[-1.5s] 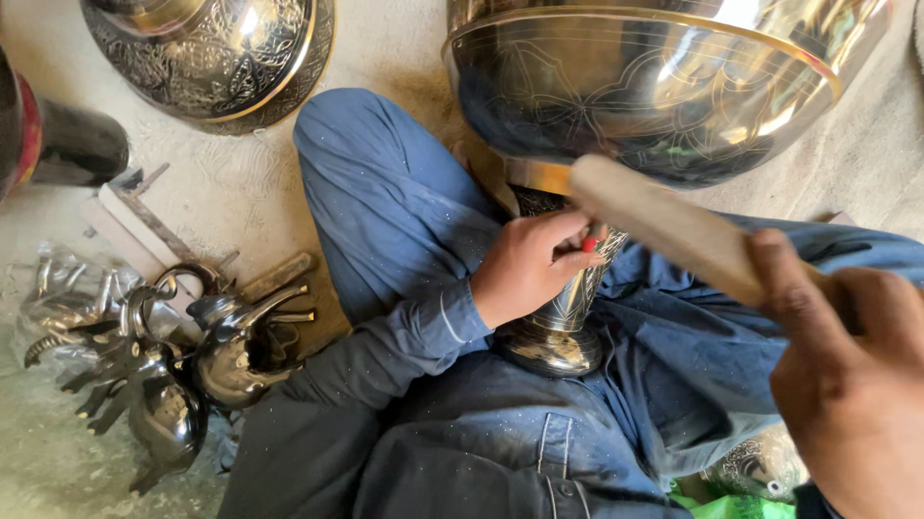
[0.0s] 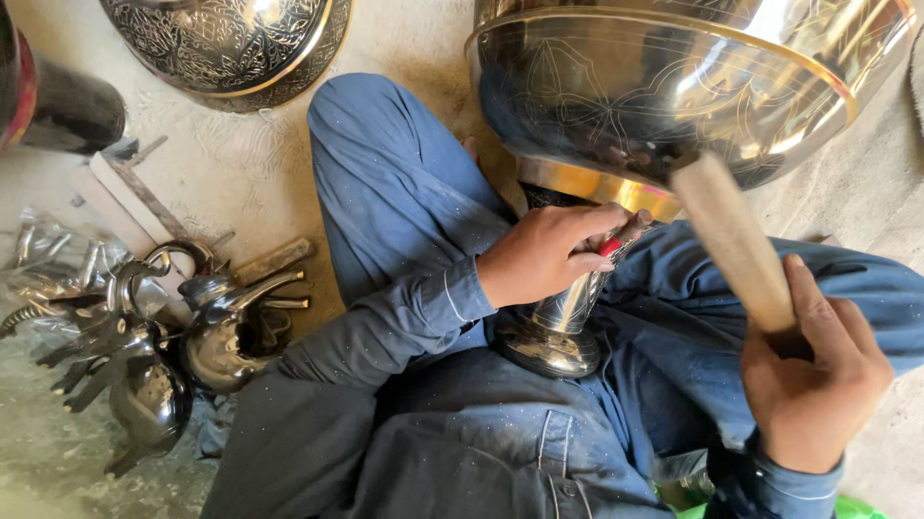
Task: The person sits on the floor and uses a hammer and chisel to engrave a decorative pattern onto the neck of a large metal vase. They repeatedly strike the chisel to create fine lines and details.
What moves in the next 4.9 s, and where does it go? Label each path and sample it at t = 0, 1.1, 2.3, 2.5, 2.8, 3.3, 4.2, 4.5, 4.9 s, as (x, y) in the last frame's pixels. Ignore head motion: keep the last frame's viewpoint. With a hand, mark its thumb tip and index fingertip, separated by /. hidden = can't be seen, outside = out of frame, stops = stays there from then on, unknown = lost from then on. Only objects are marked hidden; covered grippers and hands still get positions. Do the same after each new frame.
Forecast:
wooden mallet stick: (739, 252) (647, 253) (665, 225) (670, 244) (772, 258) (732, 301) (742, 265) (794, 267) (739, 246)
red-handled chisel: (618, 241) (566, 256) (571, 247) (574, 252) (611, 252) (637, 271) (613, 244) stops
left hand: (606, 266)/(624, 219) (587, 268)/(573, 247) (588, 265)/(573, 244) (591, 268)/(576, 251) (608, 274)/(622, 229) (614, 296)/(647, 264) (601, 269)/(622, 223) (602, 269)/(631, 216) (598, 270)/(618, 221)
right hand: (765, 316)/(801, 271) (758, 321)/(708, 236) (792, 294)/(758, 212) (791, 315)/(751, 246) (820, 366)/(826, 300) (760, 373)/(800, 331) (751, 328)/(800, 278) (772, 329)/(823, 286) (783, 322)/(806, 262)

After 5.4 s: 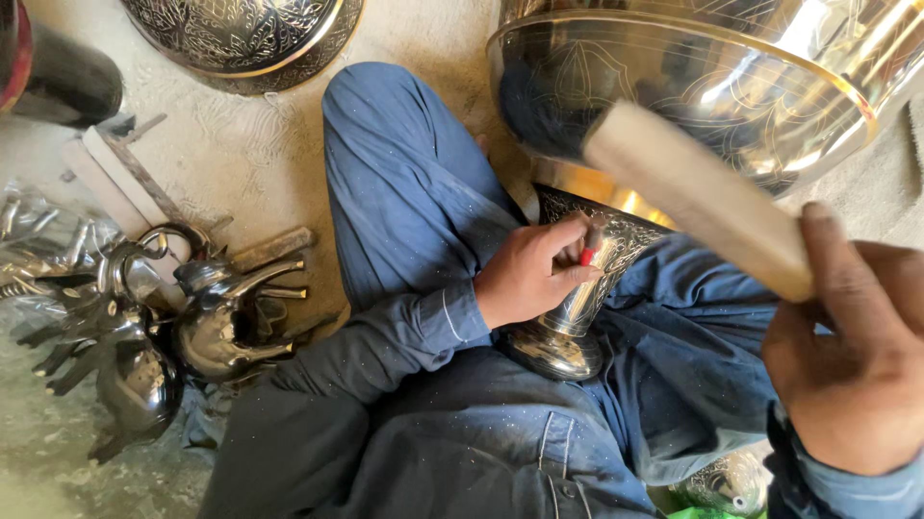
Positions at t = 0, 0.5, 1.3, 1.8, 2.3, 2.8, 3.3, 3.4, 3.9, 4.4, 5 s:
wooden mallet stick: (715, 209) (680, 240) (765, 228) (664, 221) (736, 304) (781, 337) (716, 306) (728, 299) (783, 299) (820, 274) (648, 225)
red-handled chisel: (589, 251) (581, 250) (608, 251) (571, 253) (626, 270) (636, 288) (625, 284) (615, 260) (623, 267) (605, 265) (574, 256)
left hand: (597, 274)/(589, 247) (591, 269)/(585, 227) (602, 274)/(615, 226) (588, 275)/(571, 253) (606, 297)/(636, 258) (606, 317)/(642, 290) (599, 312)/(618, 284) (605, 288)/(628, 243) (601, 298)/(629, 259) (596, 286)/(617, 243) (583, 281)/(568, 258)
right hand: (797, 296)/(803, 221) (791, 317)/(772, 245) (799, 327)/(804, 256) (784, 306)/(743, 231) (796, 384)/(814, 321) (748, 386)/(804, 358) (749, 370)/(782, 332) (741, 360)/(780, 318) (763, 354)/(815, 313) (780, 346)/(823, 306) (769, 284)/(730, 210)

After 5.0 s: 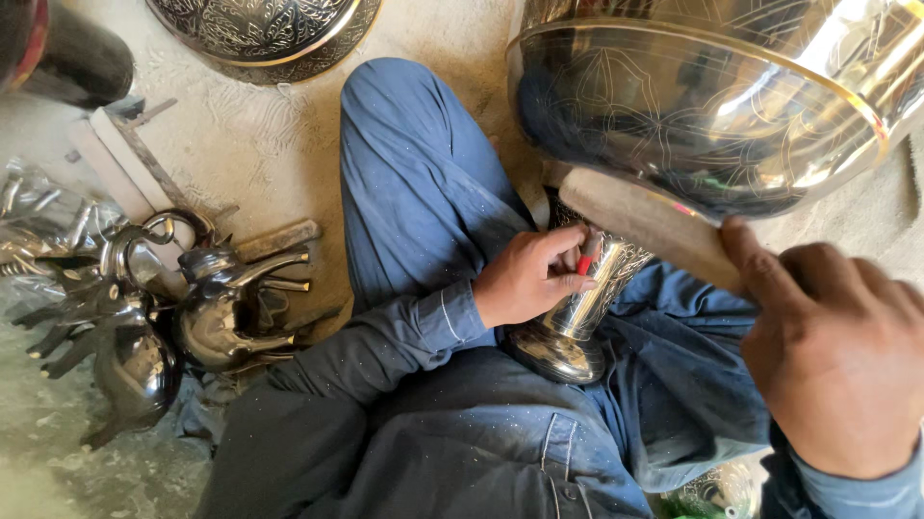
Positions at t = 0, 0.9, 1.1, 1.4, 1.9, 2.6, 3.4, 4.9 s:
wooden mallet stick: (664, 234) (795, 283) (749, 263) (732, 236) (687, 267) (705, 337) (701, 295) (678, 254)
red-handled chisel: (585, 261) (615, 273) (608, 269) (594, 263) (591, 270) (619, 310) (597, 272) hidden
large engraved metal vase: (687, 134) (687, 134) (687, 134) (687, 134) (687, 134) (687, 134) (687, 134) (676, 115)
left hand: (593, 285)/(579, 263) (603, 296)/(630, 248) (601, 294)/(621, 248) (590, 285)/(599, 236) (590, 289)/(602, 243) (592, 330)/(631, 309) (586, 298)/(613, 255) (586, 384)/(583, 370)
right hand: (779, 296)/(746, 222) (781, 339)/(816, 293) (776, 326)/(807, 273) (778, 330)/(770, 259) (788, 340)/(778, 268) (749, 374)/(787, 355) (733, 367)/(747, 319) (708, 309)/(740, 255)

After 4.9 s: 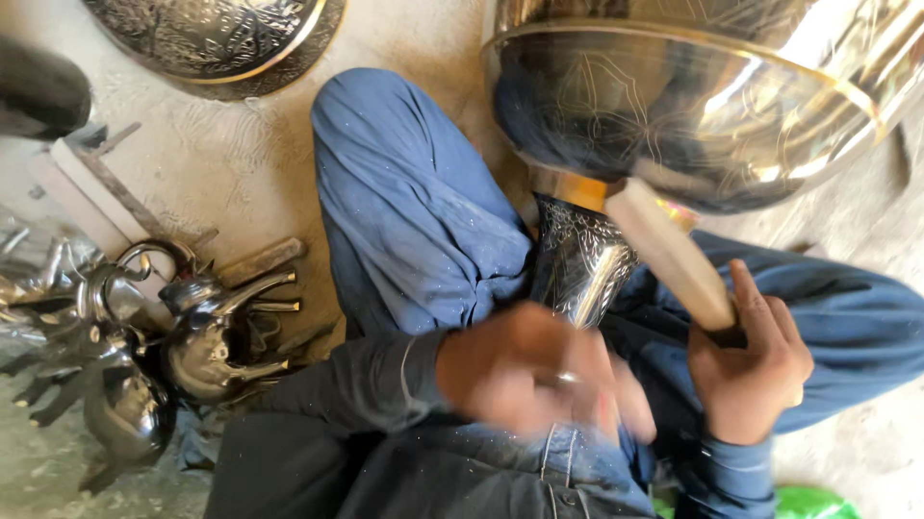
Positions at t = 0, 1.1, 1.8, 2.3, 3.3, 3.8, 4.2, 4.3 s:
wooden mallet stick: (676, 259) (635, 291) (758, 359) (783, 369) (831, 360) (776, 310) (819, 344) (738, 324)
red-handled chisel: hidden (696, 392) (673, 282) (683, 305) (669, 286) (654, 270) (655, 280) (651, 271)
left hand: (593, 416)/(588, 401) (683, 413)/(716, 393) (641, 308)/(698, 275) (641, 316)/(708, 306) (635, 310)/(687, 279) (634, 295)/(672, 252) (629, 306)/(670, 272) (630, 297)/(655, 265)
right hand: (709, 314)/(739, 259) (661, 301)/(694, 252) (699, 411)/(746, 377) (704, 417)/(768, 381) (758, 404)/(824, 373) (781, 383)/(822, 322) (760, 400)/(805, 346) (752, 399)/(788, 341)

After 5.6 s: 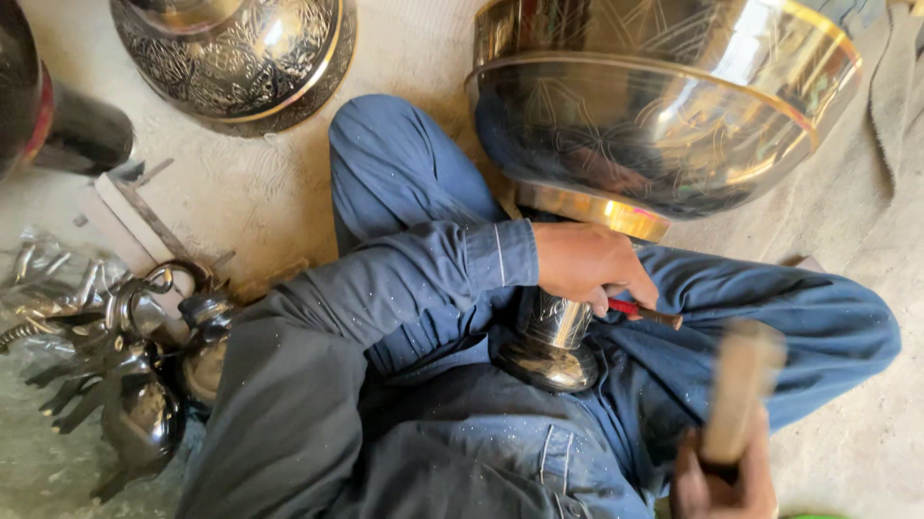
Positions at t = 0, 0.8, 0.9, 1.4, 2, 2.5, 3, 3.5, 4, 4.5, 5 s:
wooden mallet stick: (739, 396) (786, 370) (760, 363) (712, 388) (750, 421) (713, 353) (725, 283) (759, 298) (744, 326) (702, 356) (693, 372)
red-handled chisel: (635, 310) (630, 279) (632, 285) (633, 310) (626, 314) (616, 294) (600, 269) (599, 278) (610, 283) (618, 302) (615, 312)
left hand: (600, 321)/(639, 315) (603, 307)/(638, 279) (605, 311)/(650, 280) (592, 317)/(631, 312) (590, 324)/(628, 321) (588, 315)/(620, 292) (582, 299)/(597, 274) (583, 304)/(599, 282) (592, 307)/(628, 271) (584, 321)/(628, 301) (584, 327)/(631, 309)
right hand: (695, 430)/(745, 410) (705, 409)/(764, 384) (706, 421)/(759, 379) (690, 436)/(741, 410) (698, 439)/(744, 418) (713, 411)/(764, 370) (744, 356)/(773, 283) (729, 373)/(757, 305) (722, 394)/(764, 335) (706, 422)/(743, 372) (681, 426)/(727, 396)

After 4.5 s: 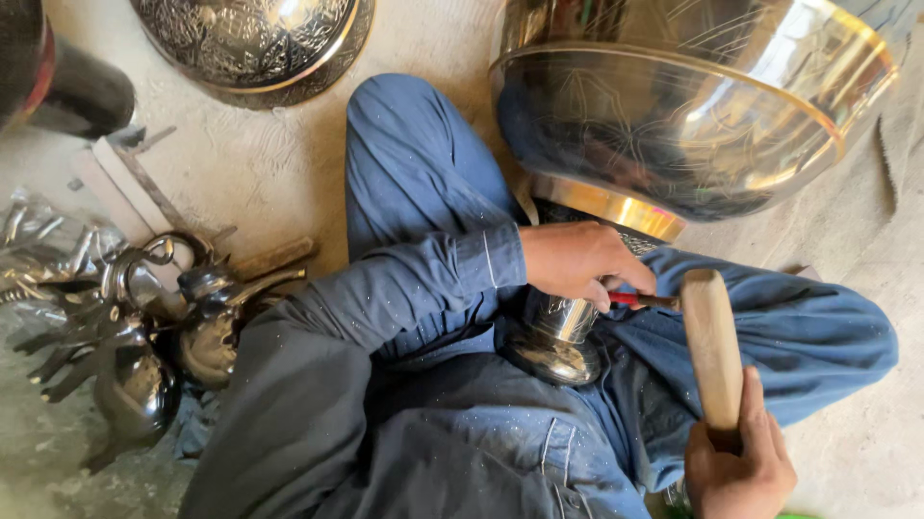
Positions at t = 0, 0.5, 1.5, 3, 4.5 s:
wooden mallet stick: (713, 358) (701, 374) (736, 375) (664, 266) (676, 269)
red-handled chisel: (634, 300) (632, 309) (631, 303) (583, 266) (561, 243)
left hand: (599, 317)/(644, 299) (599, 322)/(648, 307) (600, 320)/(650, 303) (579, 289)/(593, 252) (564, 266)/(566, 241)
right hand: (712, 423)/(755, 376) (686, 425)/(734, 398) (704, 417)/(744, 393) (741, 340)/(736, 266) (673, 336)/(705, 277)

